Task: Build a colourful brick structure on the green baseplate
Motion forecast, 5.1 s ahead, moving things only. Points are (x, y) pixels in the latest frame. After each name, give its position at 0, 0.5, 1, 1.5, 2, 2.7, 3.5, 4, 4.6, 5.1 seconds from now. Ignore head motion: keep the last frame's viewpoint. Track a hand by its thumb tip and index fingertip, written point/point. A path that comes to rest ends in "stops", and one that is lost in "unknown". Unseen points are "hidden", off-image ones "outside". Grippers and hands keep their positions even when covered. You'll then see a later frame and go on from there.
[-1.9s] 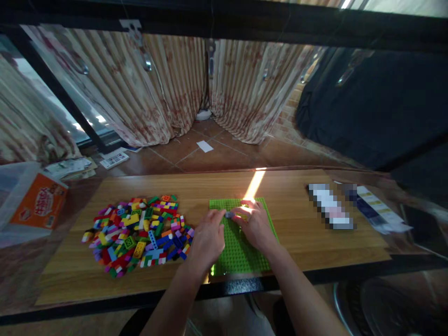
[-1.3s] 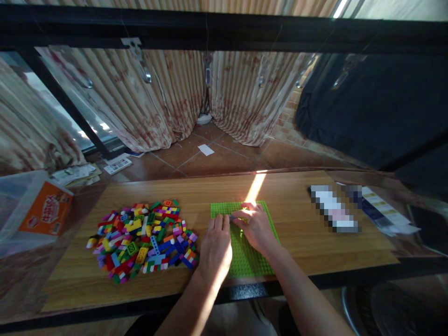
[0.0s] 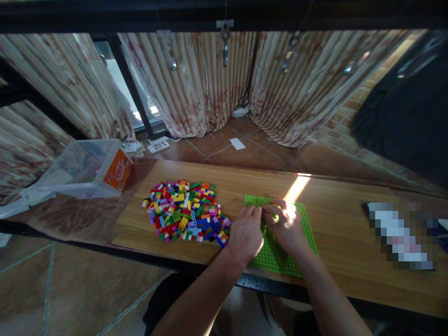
dark green brick: hidden hidden hidden hidden hidden hidden (250, 206) (259, 205) (246, 211) (229, 201)
tiny pale pink brick: hidden hidden hidden hidden hidden hidden (253, 202) (252, 208) (250, 216) (229, 212)
left hand: (256, 222)/(262, 213) (255, 225)/(261, 214) (256, 222)/(260, 211) (219, 195)/(222, 188) (185, 202)/(196, 183) (193, 199)/(194, 184) (248, 205)/(249, 190) (259, 206)/(256, 193) (244, 203)/(240, 191) (230, 195)/(226, 185)
right hand: (267, 211)/(262, 209) (266, 211)/(262, 211) (263, 212)/(261, 210) (263, 210)/(263, 207) (262, 209)/(260, 206) (264, 209)/(262, 206) (257, 210)/(250, 207) (264, 209)/(261, 206) (251, 208)/(247, 210) (235, 215)/(228, 213)

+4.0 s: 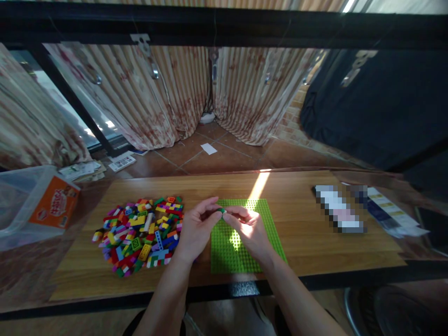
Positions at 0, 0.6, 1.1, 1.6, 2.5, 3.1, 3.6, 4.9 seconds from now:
dark green brick: (222, 212) (210, 221) (192, 214) (221, 214) (237, 214) (238, 214) (238, 213) (247, 208)
tiny pale pink brick: (215, 217) (215, 225) (196, 225) hidden hidden hidden hidden hidden
left hand: (222, 214)/(219, 199) (206, 214)/(203, 201) (191, 209)/(188, 197) (217, 216)/(218, 204) (227, 227)/(232, 212) (224, 231)/(232, 214) (225, 228)/(233, 213) (240, 234)/(232, 213)
right hand: (225, 216)/(224, 213) (214, 217)/(213, 220) (201, 227)/(195, 226) (226, 217)/(223, 212) (241, 216)/(239, 212) (239, 216)/(238, 215) (240, 215)/(238, 215) (249, 210)/(248, 209)

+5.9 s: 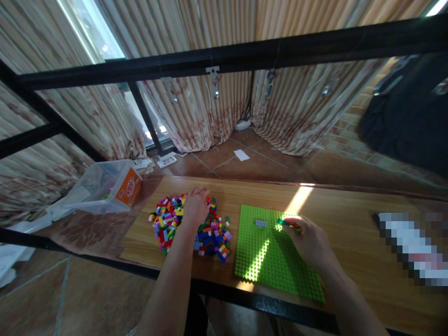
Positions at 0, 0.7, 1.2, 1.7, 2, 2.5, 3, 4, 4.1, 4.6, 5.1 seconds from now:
small orange brick: hidden (208, 202) (239, 212) (273, 223) (271, 222) hidden hidden hidden hidden (272, 224) (272, 224)
left hand: (203, 199)/(209, 192) (210, 201)/(211, 200) (262, 220)/(269, 220) (270, 224)/(275, 220) (268, 225)/(274, 218) (267, 227)/(275, 226) (261, 234)/(272, 224) (263, 240)/(274, 225) (260, 238)/(272, 222) (257, 227)/(262, 213) (259, 234)/(266, 223)
right hand: (285, 224)/(283, 224) (286, 224)/(283, 223) (288, 226)/(285, 224) (289, 228)/(287, 225) (287, 228)/(284, 225) (285, 228)/(281, 224) (285, 228)/(281, 224) (282, 227)/(280, 224) (283, 228)/(280, 225) (285, 228)/(282, 222) (276, 226)/(270, 224)

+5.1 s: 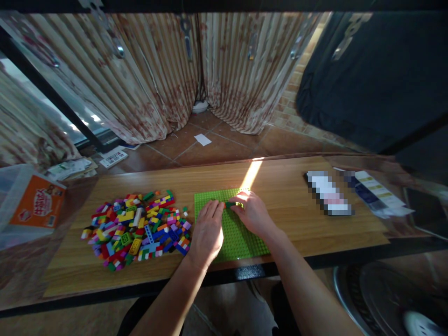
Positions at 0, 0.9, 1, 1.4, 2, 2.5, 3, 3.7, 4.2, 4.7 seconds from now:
dark green brick: (230, 204) (231, 205) (232, 206) (232, 203) (235, 204) (244, 201) (242, 201) stops
left hand: (218, 217)/(224, 205) (219, 220)/(228, 205) (220, 220)/(227, 205) (218, 219)/(227, 203) (213, 210)/(216, 194) (206, 206)/(207, 191) (201, 203)/(204, 191) (224, 218)/(224, 200) (230, 220)/(228, 201) (212, 206)/(208, 189)
right hand: (232, 206)/(227, 205) (232, 206)/(226, 207) (231, 206)/(226, 206) (232, 207)/(227, 202) (237, 206)/(234, 203) (244, 204)/(240, 198) (233, 204)/(231, 205) (246, 190)/(247, 185) (241, 194)/(245, 188) (236, 193)/(236, 185)

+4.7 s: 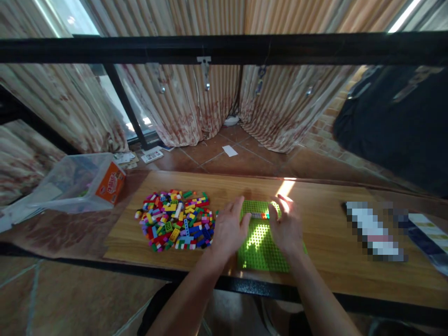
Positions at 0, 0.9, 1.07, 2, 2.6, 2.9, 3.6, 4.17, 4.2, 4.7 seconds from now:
blue brick: hidden (204, 233) (203, 231) (249, 214) (254, 221) stops
left hand: (247, 214)/(244, 197) (190, 191)/(192, 187) (191, 191)/(193, 187) (250, 221)/(252, 206) (252, 226)/(256, 217) (252, 226)/(254, 213) (248, 217)/(249, 212) (250, 220)/(251, 224) stops
right hand: (270, 206)/(269, 199) (202, 236)/(203, 228) (200, 236)/(202, 226) (253, 212)/(247, 207) (283, 209)/(282, 207) (280, 213)/(276, 209) (260, 222)/(257, 214) stops

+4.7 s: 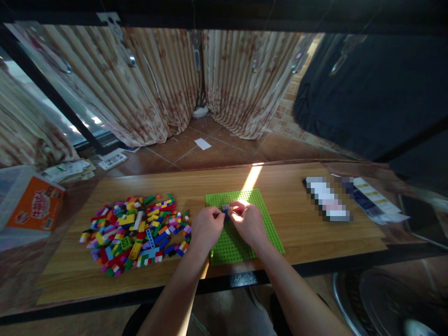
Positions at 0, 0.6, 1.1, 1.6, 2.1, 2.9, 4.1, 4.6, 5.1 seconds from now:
right hand: (231, 213)/(228, 209) (233, 213)/(230, 206) (233, 212)/(230, 205) (234, 216)/(232, 204) (233, 219)/(229, 209) (233, 219)/(230, 212) (171, 239)/(163, 237) (169, 235)/(166, 235) (169, 233)/(164, 227)

